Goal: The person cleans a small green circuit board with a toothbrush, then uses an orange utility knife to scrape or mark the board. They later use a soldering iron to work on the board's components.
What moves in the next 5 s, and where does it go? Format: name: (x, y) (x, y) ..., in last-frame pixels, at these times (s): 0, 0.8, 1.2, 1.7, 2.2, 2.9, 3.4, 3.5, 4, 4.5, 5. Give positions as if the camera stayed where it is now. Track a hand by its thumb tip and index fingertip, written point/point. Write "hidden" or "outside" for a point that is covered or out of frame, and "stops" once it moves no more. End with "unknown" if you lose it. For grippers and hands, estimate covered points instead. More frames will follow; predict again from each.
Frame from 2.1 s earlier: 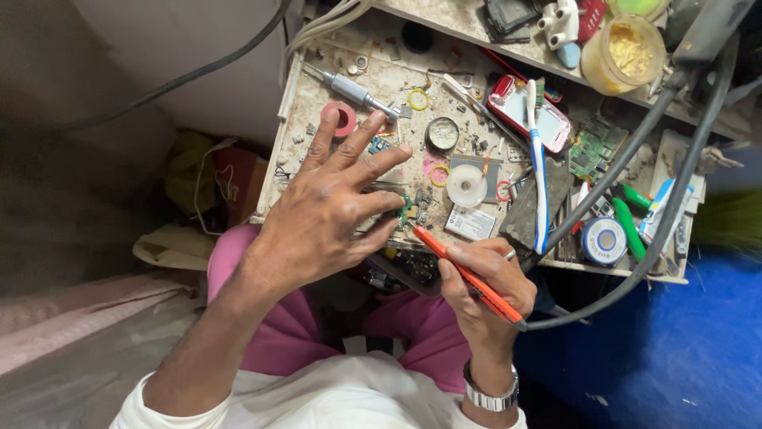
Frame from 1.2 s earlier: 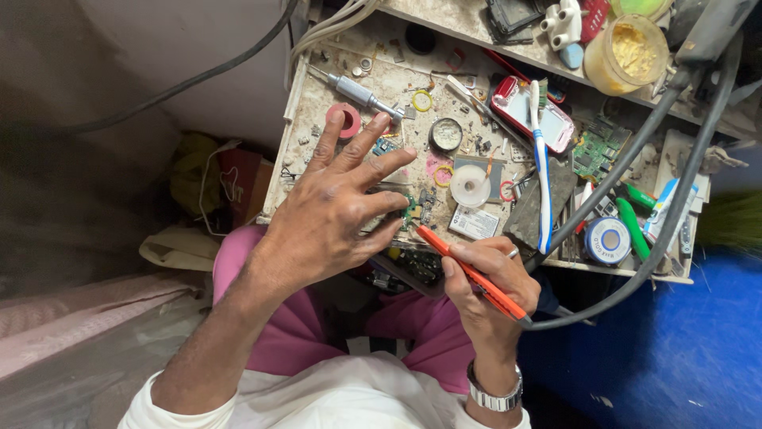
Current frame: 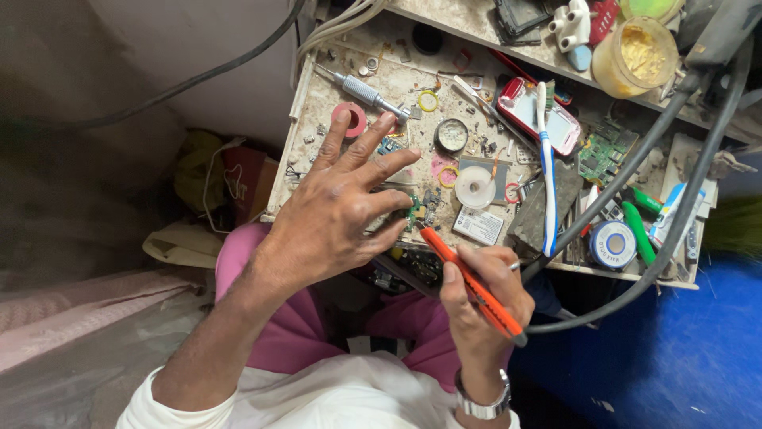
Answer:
orange utility knife: (473, 284) (456, 290) (457, 290) (456, 290) (456, 292) (457, 291) (463, 294) (462, 292) (495, 298) (477, 349) (408, 282)
left hand: (403, 225)/(404, 208) (406, 222)/(403, 208) (405, 223)/(402, 207) (406, 223)/(403, 207) (405, 223)/(403, 206) (406, 223)/(402, 206) (406, 222)/(403, 206) (406, 221)/(403, 205) (399, 215)/(404, 194) (333, 239)/(353, 240) (325, 331)/(329, 315)
right hand: (449, 264)/(463, 249) (439, 265)/(451, 256) (440, 264)/(452, 257) (440, 263)/(452, 256) (440, 265)/(452, 258) (440, 264)/(452, 257) (441, 265)/(453, 258) (443, 266)/(452, 257) (472, 268)/(485, 257) (446, 292)/(456, 285) (392, 263)/(383, 254)

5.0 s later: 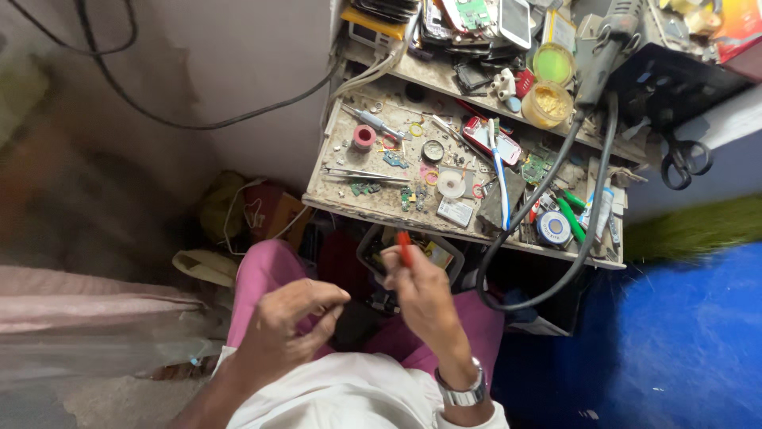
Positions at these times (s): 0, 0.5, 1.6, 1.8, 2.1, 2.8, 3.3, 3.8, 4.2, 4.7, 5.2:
orange utility knife: (405, 250) (340, 251) (467, 188) stops
small green circuit board: (406, 199) (406, 199) (406, 199) (403, 199) (386, 233) (380, 251) (379, 252) (374, 256) (373, 257) (375, 258) (384, 242)
left hand: (336, 313)/(341, 295) (282, 304)/(279, 280) (343, 272)/(341, 262) (373, 225)/(373, 208) (377, 234)/(393, 215) (365, 249)/(384, 232) (374, 268)/(375, 235) (370, 276)/(373, 248) (369, 277)/(373, 249) (370, 277)/(373, 248) (371, 249)/(391, 226)
right hand: (390, 264)/(383, 259) (361, 268)/(359, 240) (411, 208)/(423, 209) (411, 208)/(422, 208) (403, 242)/(415, 233) (394, 260)/(403, 241) (393, 262)/(402, 244) (390, 265)/(399, 249) (388, 267)/(397, 251) (388, 267)/(397, 252) (381, 261)/(398, 258)

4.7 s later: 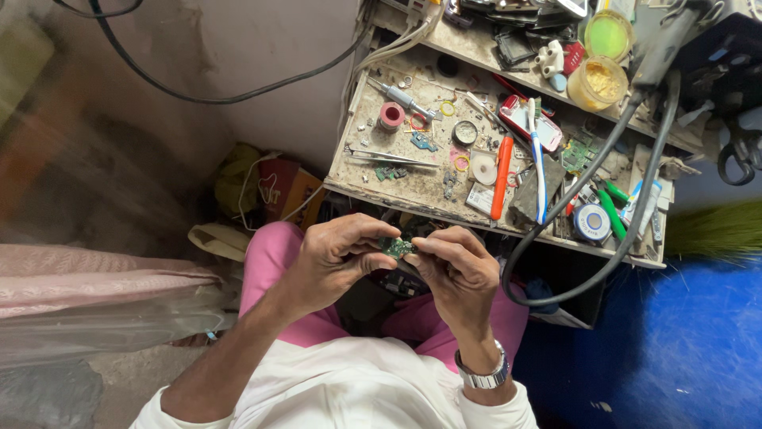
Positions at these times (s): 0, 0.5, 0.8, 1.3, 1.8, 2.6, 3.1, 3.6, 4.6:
orange utility knife: (502, 178) (502, 178) (502, 178) (502, 178) (502, 178) (526, 172) (519, 160) (580, 146) (524, 149)
small green circuit board: (398, 248) (408, 230) (410, 225) (420, 201) stops
left hand: (390, 265)/(395, 235) (392, 235)/(413, 210) (396, 227)/(414, 205) (414, 204)/(421, 184) (395, 194)/(405, 180) (397, 197)/(405, 180) (437, 155)/(440, 143) (437, 147)/(439, 138) (444, 155)/(446, 149)
right hand: (409, 254)/(419, 240) (402, 247)/(420, 246) (403, 242)/(420, 238) (462, 240)/(474, 236) (487, 236)/(495, 234) (532, 200)/(547, 173) (538, 187)/(541, 192) (552, 170)/(562, 155) (497, 146)/(514, 144)

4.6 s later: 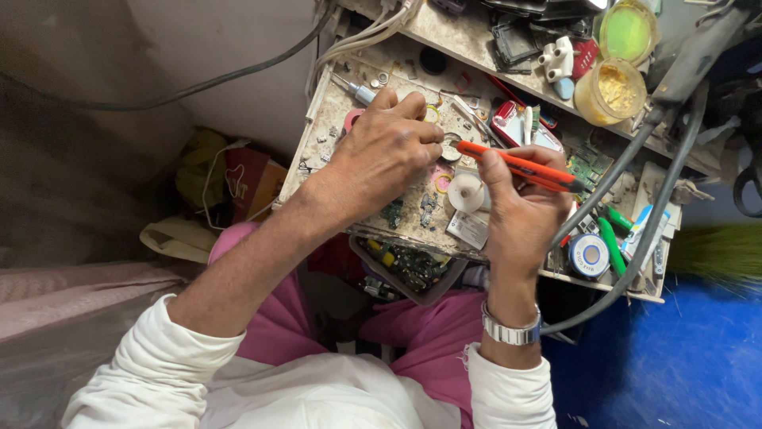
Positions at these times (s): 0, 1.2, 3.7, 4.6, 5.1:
orange utility knife: (519, 166) (433, 280) (491, 190) stops
left hand: (428, 159)/(430, 152) (375, 228)/(390, 212) unknown
right hand: (489, 154)/(507, 153) (417, 277)/(432, 276) unknown

